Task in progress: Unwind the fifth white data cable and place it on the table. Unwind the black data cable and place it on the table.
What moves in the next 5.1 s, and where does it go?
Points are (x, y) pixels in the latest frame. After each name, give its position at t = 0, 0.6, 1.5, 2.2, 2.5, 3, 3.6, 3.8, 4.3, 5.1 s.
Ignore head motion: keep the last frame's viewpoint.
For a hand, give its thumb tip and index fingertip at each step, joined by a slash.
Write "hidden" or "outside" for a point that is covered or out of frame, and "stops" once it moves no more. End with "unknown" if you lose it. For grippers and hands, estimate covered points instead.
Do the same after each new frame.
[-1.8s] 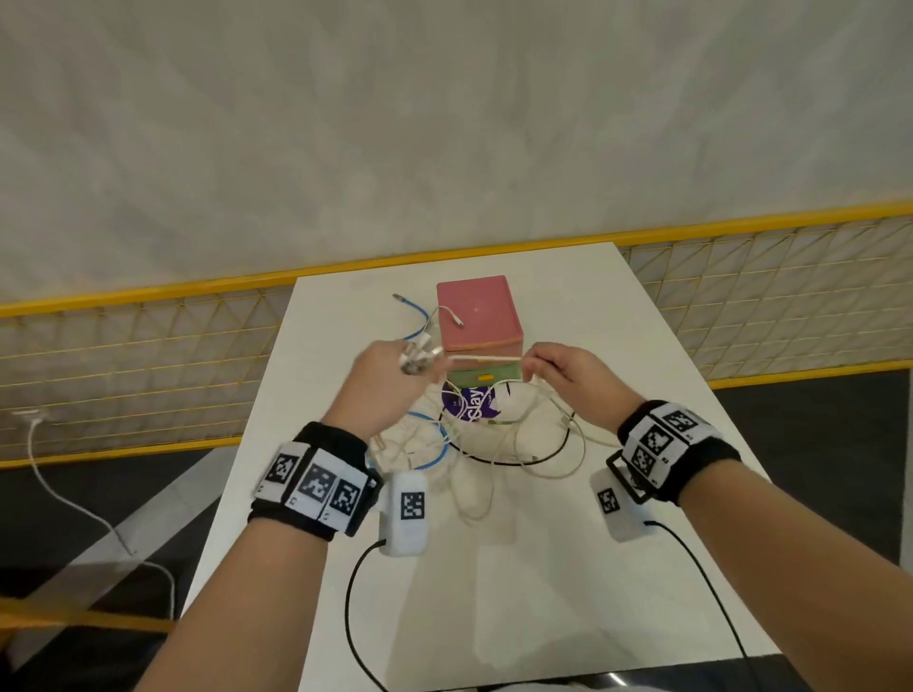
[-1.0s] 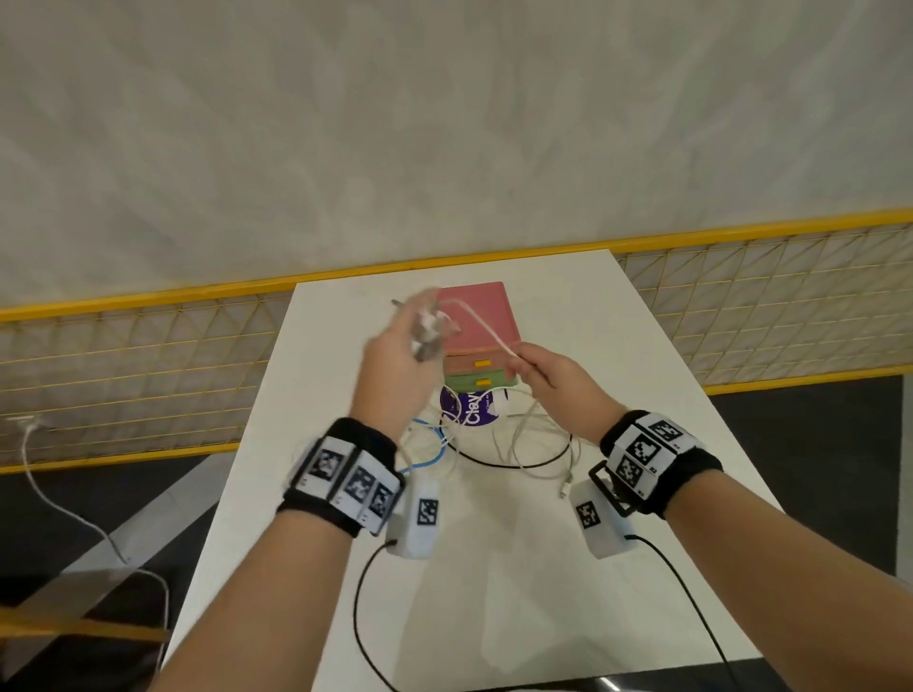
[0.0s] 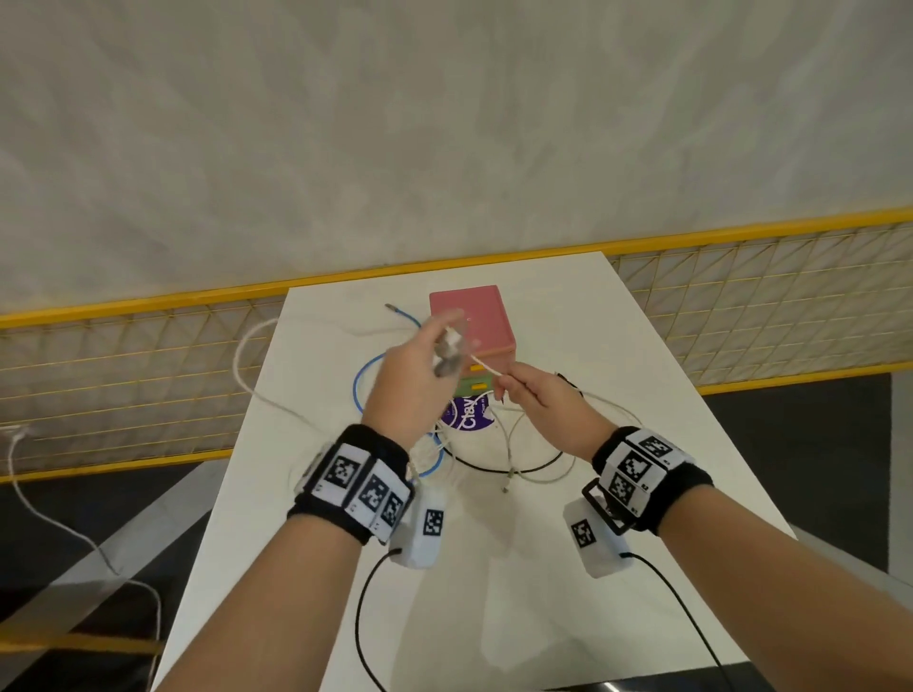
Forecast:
bundle of white and blue data cables: (417, 399) (422, 407) (402, 411) (406, 409) (410, 412) (429, 386) (436, 401) (392, 389) (421, 406) (414, 405)
white data cable: (545, 449) (545, 449) (545, 449) (543, 438) (543, 442) (509, 436) (506, 427) (482, 338) (477, 336) (461, 325)
left hand: (474, 344)/(467, 330) (471, 375)/(468, 377) (425, 368)/(424, 390) (428, 376)/(426, 394) (436, 374)/(432, 397) (491, 329)/(490, 340) (505, 369)/(495, 376) (389, 289)/(366, 290) (449, 323)/(435, 332) (428, 309)/(420, 294)
right hand: (504, 375)/(498, 395) (494, 412)/(491, 418) (591, 411)/(583, 404) (575, 429)/(559, 428) (585, 415)/(579, 409) (489, 372)/(491, 329) (499, 361)/(491, 379) (521, 381)/(523, 403) (506, 356)/(501, 377) (499, 359)/(495, 378)

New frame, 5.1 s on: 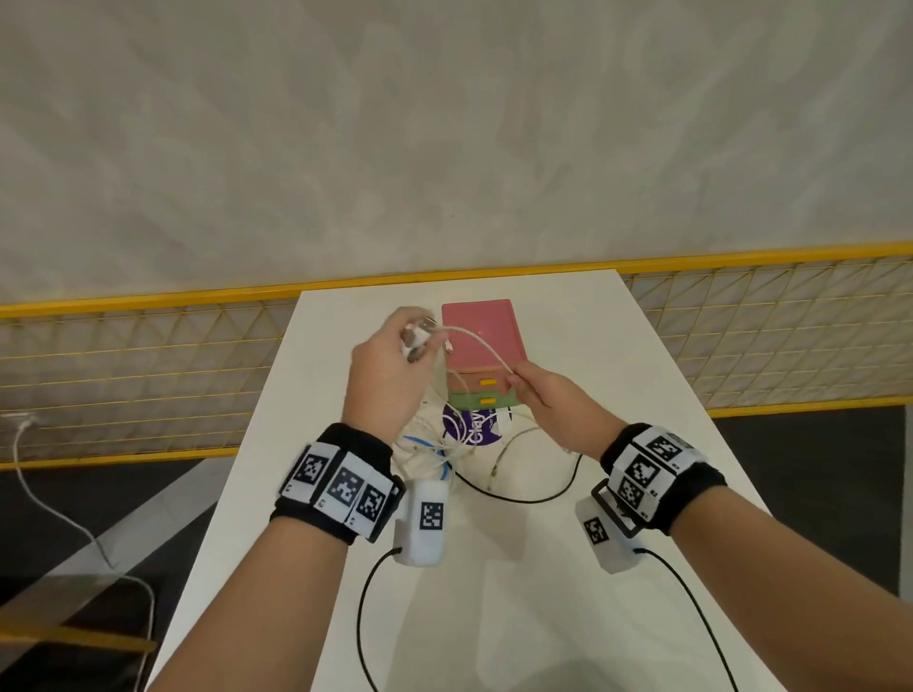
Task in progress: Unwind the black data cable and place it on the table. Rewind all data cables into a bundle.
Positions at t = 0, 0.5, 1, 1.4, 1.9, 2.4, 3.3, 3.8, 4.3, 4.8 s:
bundle of white and blue data cables: (425, 421) (408, 421) (412, 416) (421, 413) (422, 419) (440, 406) (430, 395) (476, 392) (488, 416) (491, 420)
white data cable: (478, 342) (470, 387) hidden hidden hidden hidden hidden hidden hidden hidden
black data cable: (542, 499) (542, 499) (542, 499) (542, 500) (538, 511) (510, 469) (501, 398) (493, 360) (532, 312) (502, 357)
left hand: (445, 325)/(437, 309) (413, 321)/(395, 331) (422, 344)/(413, 318) (459, 362)/(445, 373) (461, 361)/(445, 386) (515, 355)/(494, 347) (450, 296)/(447, 292) (504, 287)/(509, 269) (545, 320)/(541, 297) (527, 304)/(531, 277)
right hand: (512, 377)/(508, 397) (525, 421)/(522, 440) (539, 308)/(508, 268) (582, 437)/(595, 429) (590, 425)/(591, 426) (509, 405)/(504, 395) (552, 361)/(518, 322) (447, 371)/(449, 406) (467, 358)/(470, 359) (468, 369)/(484, 385)

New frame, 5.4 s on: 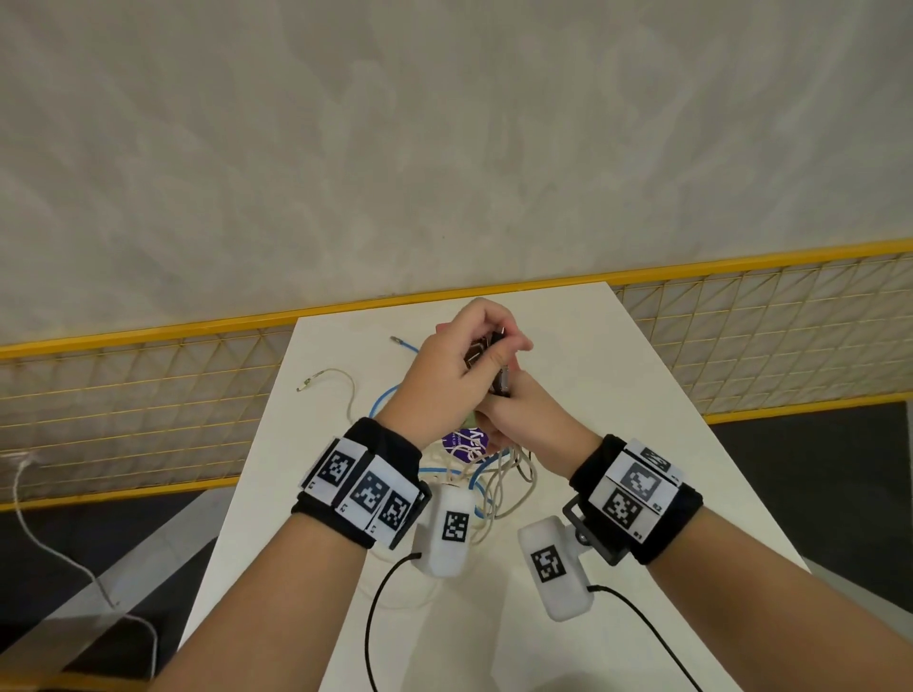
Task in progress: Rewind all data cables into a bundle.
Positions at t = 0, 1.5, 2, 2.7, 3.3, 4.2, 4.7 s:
bundle of white and blue data cables: (488, 449) (515, 473) (515, 434) (492, 392) (491, 393) (483, 410) (491, 385)
black data cable: (499, 380) (502, 403) (488, 378) (471, 345) (505, 362) (479, 320) (464, 295)
left hand: (515, 340)/(513, 336) (497, 354)/(499, 349) (464, 344)/(476, 334) (393, 327)/(406, 317) (439, 315)/(439, 310) (495, 346)/(484, 326) (472, 303)/(445, 346)
right hand: (472, 399)/(465, 411) (480, 414)/(481, 422) (493, 382)/(503, 398) (511, 354)/(520, 362) (524, 393)/(543, 378) (466, 367)/(469, 373) (522, 380)/(513, 377)

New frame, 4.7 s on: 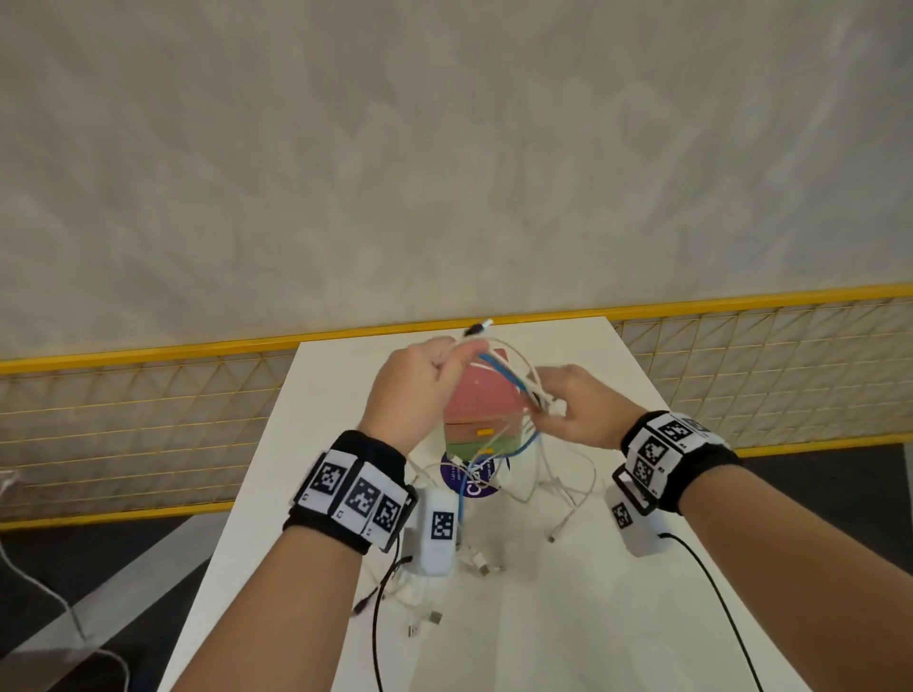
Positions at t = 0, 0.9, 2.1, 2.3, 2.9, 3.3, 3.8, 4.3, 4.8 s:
bundle of white and blue data cables: (496, 421) (488, 394) (470, 405) (475, 406) (455, 345) (482, 431) (486, 470) (520, 419) (514, 475)
black data cable: (472, 331) (423, 297) (428, 294) (444, 303) (352, 256) (431, 298) (500, 335) (550, 361) (494, 421)
left hand: (480, 340)/(452, 381) (440, 302)/(409, 352) (438, 297)/(416, 351) (456, 310)/(437, 362) (360, 261)/(346, 323) (467, 330)/(431, 390) (498, 354)/(468, 334) (454, 420)/(446, 449) (487, 442)/(483, 443)
right hand: (526, 416)/(518, 412) (565, 411)/(561, 374) (531, 483)/(512, 388) (462, 405)/(463, 392) (565, 450)/(556, 438) (560, 385)/(545, 345) (483, 397)/(453, 328) (576, 412)/(606, 329) (512, 424)/(505, 420)

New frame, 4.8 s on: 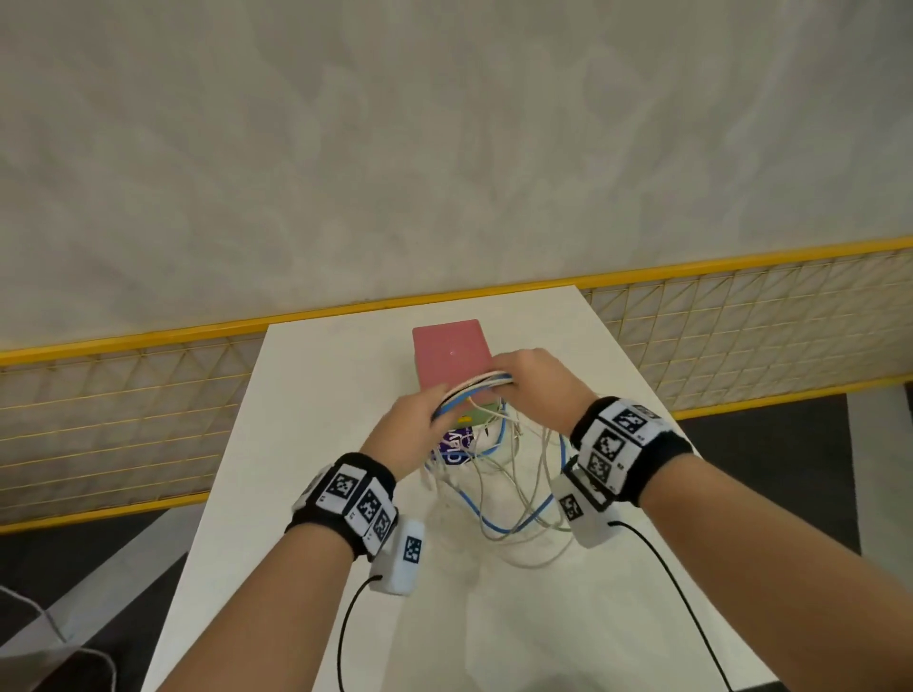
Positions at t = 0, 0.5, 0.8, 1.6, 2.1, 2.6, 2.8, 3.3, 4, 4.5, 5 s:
bundle of white and blue data cables: (492, 435) (497, 455) (495, 451) (500, 450) (501, 456) (505, 456) (504, 455) (511, 468) (487, 400) (460, 394) (433, 364)
black data cable: (471, 385) hidden hidden hidden hidden hidden hidden hidden (485, 331) hidden hidden
left hand: (465, 406)/(461, 408) (471, 389)/(459, 392) (498, 392)/(477, 398) (487, 310)/(503, 285) (525, 331)/(535, 329) (530, 336)/(501, 350) (503, 320)/(484, 345) (543, 409)/(523, 314) (463, 318)/(477, 356) (446, 321)/(449, 352) (426, 289)/(451, 291)
right hand: (488, 387)/(481, 384) (512, 407)/(485, 324) (496, 390)/(482, 381) (476, 379)/(472, 391) (467, 368)/(460, 368) (470, 366)/(468, 368) (466, 378)/(461, 373) (497, 408)/(496, 413) (499, 366)/(496, 386) (463, 398)/(455, 389) (438, 405)/(457, 325)

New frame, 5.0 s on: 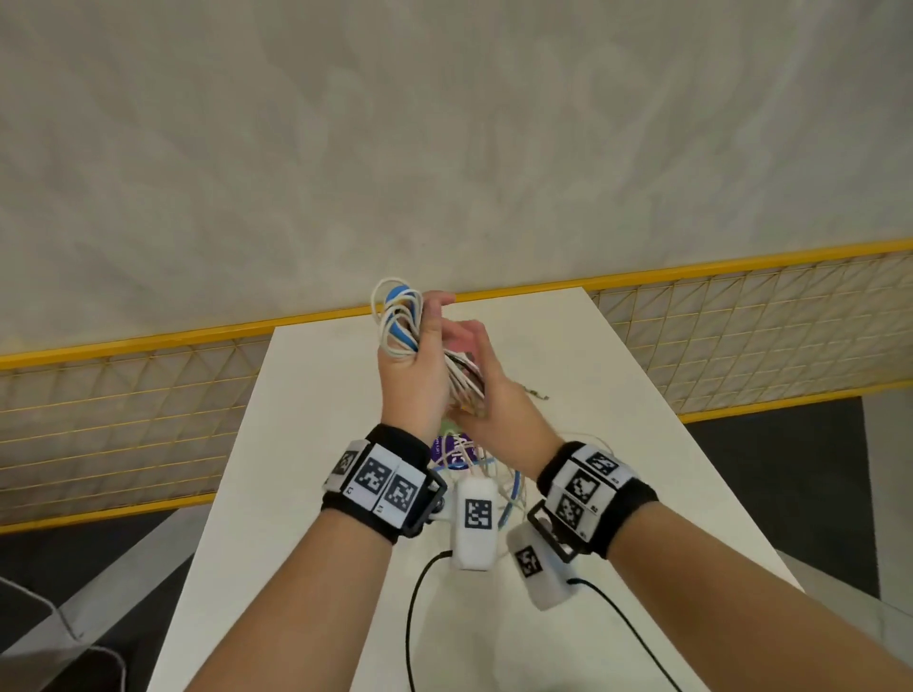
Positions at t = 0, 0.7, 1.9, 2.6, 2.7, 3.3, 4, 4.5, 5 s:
bundle of white and blue data cables: (435, 371) (478, 416) (432, 369) (481, 405) (481, 405) (452, 379) (448, 396) (451, 369) (410, 351)
left hand: (427, 296)/(453, 298) (507, 421)/(485, 419) (422, 300)/(432, 336) (527, 405)/(489, 407) (510, 403)/(482, 411) (459, 358)/(454, 367) (485, 363)/(477, 382) (476, 352)/(471, 356) (435, 315)/(438, 330)
right hand: (441, 412)/(460, 331) (505, 391)/(475, 333) (495, 427)/(487, 428) (522, 377)/(501, 341) (508, 376)/(499, 343) (511, 443)/(554, 334) (469, 380)/(470, 388) (465, 419)/(457, 371) (455, 460)/(493, 348)

